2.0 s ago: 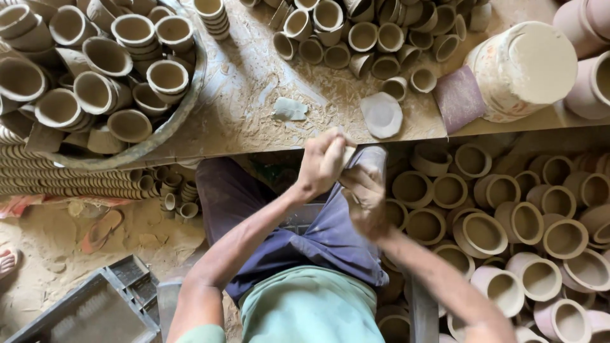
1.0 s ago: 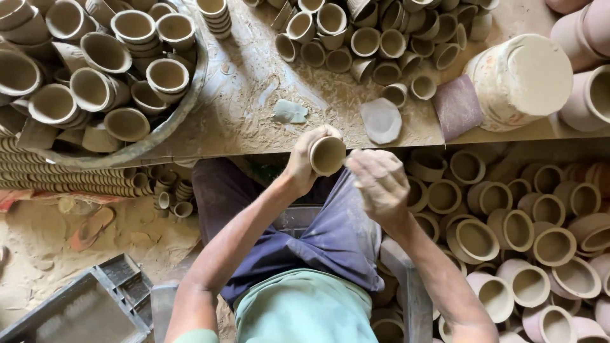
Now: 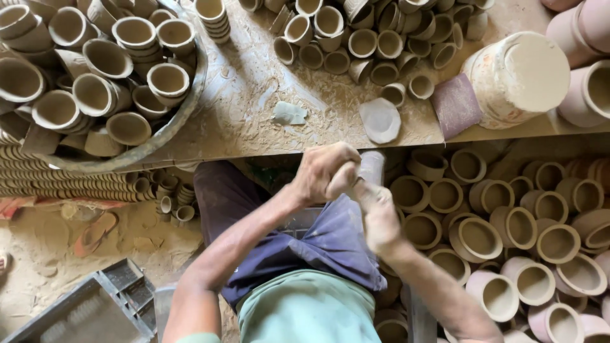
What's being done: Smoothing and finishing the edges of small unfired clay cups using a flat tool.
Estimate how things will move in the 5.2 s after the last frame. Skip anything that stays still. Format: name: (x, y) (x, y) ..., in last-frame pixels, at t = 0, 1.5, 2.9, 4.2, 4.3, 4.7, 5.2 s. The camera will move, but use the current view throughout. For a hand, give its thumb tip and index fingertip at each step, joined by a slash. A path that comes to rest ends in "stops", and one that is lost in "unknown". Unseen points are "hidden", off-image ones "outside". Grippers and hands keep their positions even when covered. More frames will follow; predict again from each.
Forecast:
small clay cup: (345, 175) (338, 169) (334, 161) (334, 158) (328, 159) (328, 159) (312, 142)
grey-green sandpaper piece: (355, 189) hidden (341, 172) (343, 174) (335, 173) (337, 175) (330, 163)
left hand: (351, 165)/(355, 159) (338, 142)/(350, 161) (334, 142)/(340, 153) (337, 147)/(340, 144) (332, 142)/(338, 145) (334, 144)/(335, 145) (327, 135)/(319, 131)
right hand: (358, 177)/(346, 175) (343, 191)/(336, 179) (330, 182)/(326, 181) (333, 186)/(321, 183) (335, 181)/(324, 176) (337, 174)/(324, 168) (347, 153)/(332, 148)

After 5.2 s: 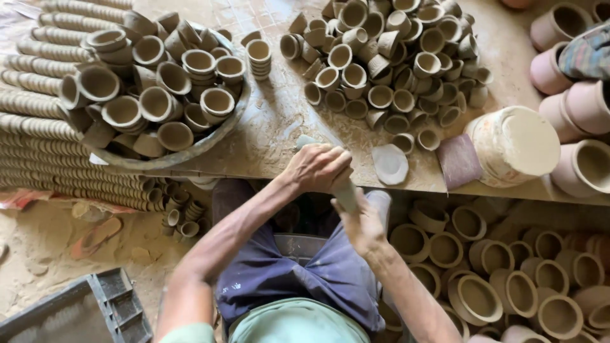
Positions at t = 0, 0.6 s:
small clay cup: (335, 171) (318, 161)
grey-green sandpaper piece: (345, 195) (382, 200)
left hand: (350, 167)/(343, 163) (319, 137)/(334, 149)
right hand: (362, 188)/(348, 182) (395, 205)/(378, 191)

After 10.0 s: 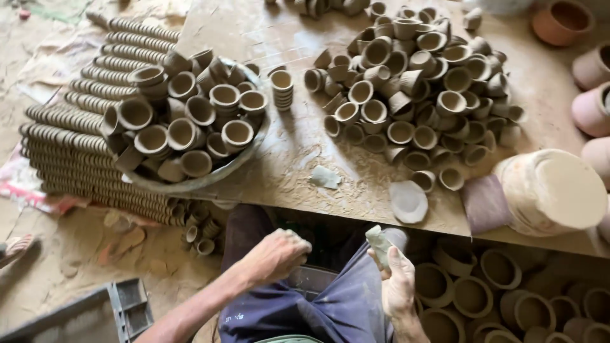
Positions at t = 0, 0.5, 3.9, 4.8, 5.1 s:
small clay cup: hidden hidden (276, 23) (325, 201) (315, 204)
left hand: (304, 260)/(304, 253) (349, 165)/(352, 157) (284, 32)/(269, 37) (315, 192)/(330, 187) (310, 193)/(319, 206)

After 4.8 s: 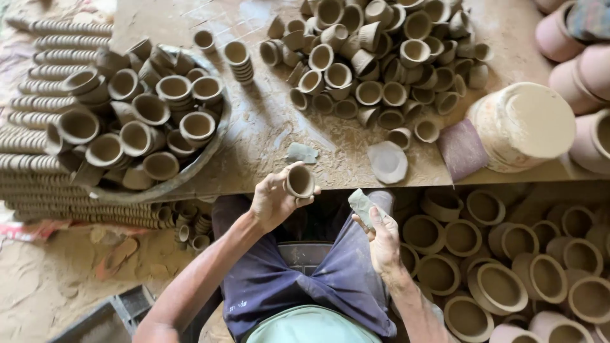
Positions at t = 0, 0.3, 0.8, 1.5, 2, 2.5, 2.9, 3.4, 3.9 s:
small clay cup: (299, 181) (291, 186) (290, 192) (289, 182) (292, 182) (295, 182) stops
grey-green sandpaper piece: (362, 207) (367, 209) (368, 205) (357, 161) (333, 129) stops
flat round pale sanding pad: (387, 162) (387, 162) (387, 162) (387, 162) (387, 162) (387, 162) (402, 157) (358, 179) (314, 193)
left hand: (286, 174)/(302, 165) (283, 176)/(296, 187) (272, 169)/(296, 189) (274, 165)/(293, 173) (279, 167)/(298, 172) (283, 167)/(301, 172) (285, 168)/(303, 173) (295, 177)/(306, 172) (286, 175)/(306, 171)
right hand: (375, 209)/(360, 202) (376, 210)/(363, 201) (373, 207)/(362, 195) (367, 155)/(356, 154) (334, 129)/(343, 117) (408, 160)/(429, 149) (409, 161)/(420, 161) (377, 181)/(376, 170) (358, 185)/(340, 180)

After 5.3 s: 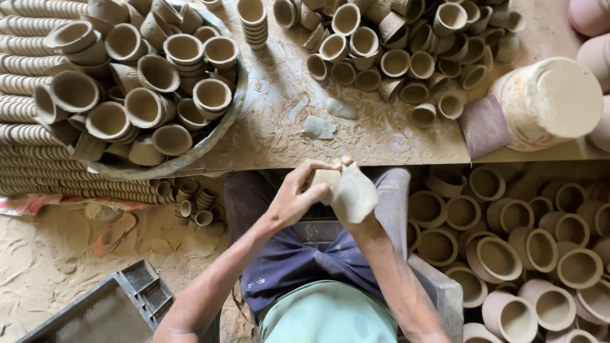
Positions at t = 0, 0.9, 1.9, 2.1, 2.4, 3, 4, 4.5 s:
small clay cup: (326, 185) (341, 195) (334, 197) (325, 204) (323, 199) (319, 193) (314, 180) (335, 197)
flat round pale sanding pad: (354, 194) (357, 200) (340, 199) (338, 200) (338, 196) (332, 187) (343, 187) (352, 194)
left hand: (325, 186)/(328, 169) (325, 180)/(332, 175) (331, 198)/(338, 194) (328, 193)/(328, 188) (326, 190)/(329, 183) (324, 189)/(322, 180) (307, 158)/(326, 162) (339, 190)/(334, 182)
right hand: (357, 167)/(350, 164) (354, 162)/(343, 172) (327, 201)/(316, 185) (339, 158)/(318, 164) (332, 162)/(310, 171) (333, 150)/(309, 157) (319, 170)/(311, 168) (339, 156)/(308, 162)

